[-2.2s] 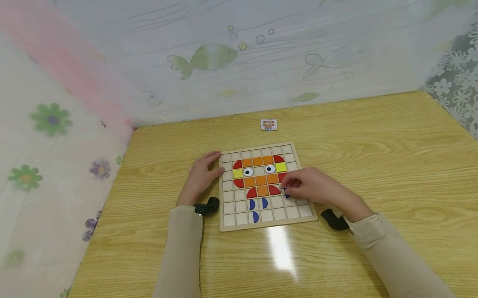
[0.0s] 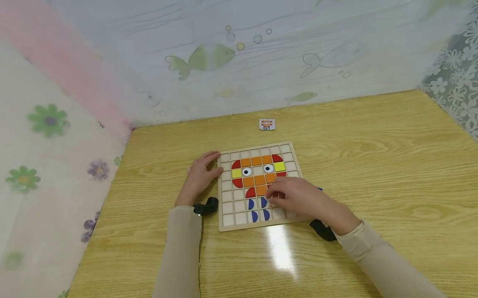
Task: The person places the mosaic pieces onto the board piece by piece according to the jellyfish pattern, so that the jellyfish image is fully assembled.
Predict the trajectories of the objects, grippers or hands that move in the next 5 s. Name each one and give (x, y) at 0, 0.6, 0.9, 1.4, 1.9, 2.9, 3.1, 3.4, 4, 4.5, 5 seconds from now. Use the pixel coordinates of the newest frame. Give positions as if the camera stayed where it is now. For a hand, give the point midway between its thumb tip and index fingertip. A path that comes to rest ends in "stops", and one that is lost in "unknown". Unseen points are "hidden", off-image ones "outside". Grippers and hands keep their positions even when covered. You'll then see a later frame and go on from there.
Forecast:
blue semicircle mosaic piece: (320, 189) (320, 189) (320, 189) (320, 189) (314, 187) (312, 178) (311, 175) (310, 172) (289, 182) (280, 191) (279, 201)
right hand: (267, 201) (289, 182) (303, 176) (313, 182) (311, 186) (307, 175) (306, 176) (304, 176) (284, 184) (275, 193) (272, 198)

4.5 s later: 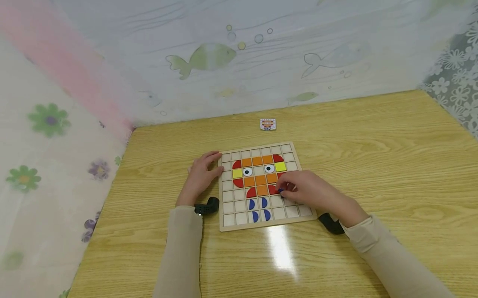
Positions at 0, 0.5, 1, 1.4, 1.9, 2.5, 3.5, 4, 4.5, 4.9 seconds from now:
blue semicircle mosaic piece: (281, 191) (279, 201) stops
blue semicircle mosaic piece: (312, 193) (312, 193) (312, 193) (312, 193) (312, 193) (312, 193) (314, 187) (316, 183) (305, 184) (291, 198)
right hand: (276, 193) (273, 198) (273, 198) (272, 197) (279, 190) (304, 182) (311, 188) (311, 184) (300, 185) (285, 197)

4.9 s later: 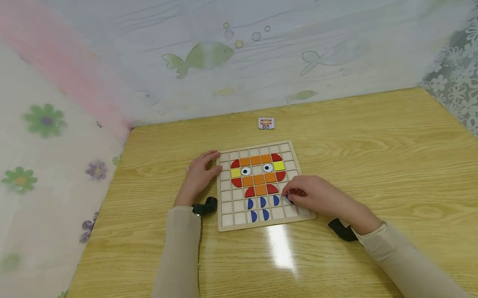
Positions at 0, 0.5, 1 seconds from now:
blue semicircle mosaic piece: (289, 198) (280, 211) hidden
right hand: (283, 196) (275, 208) unknown

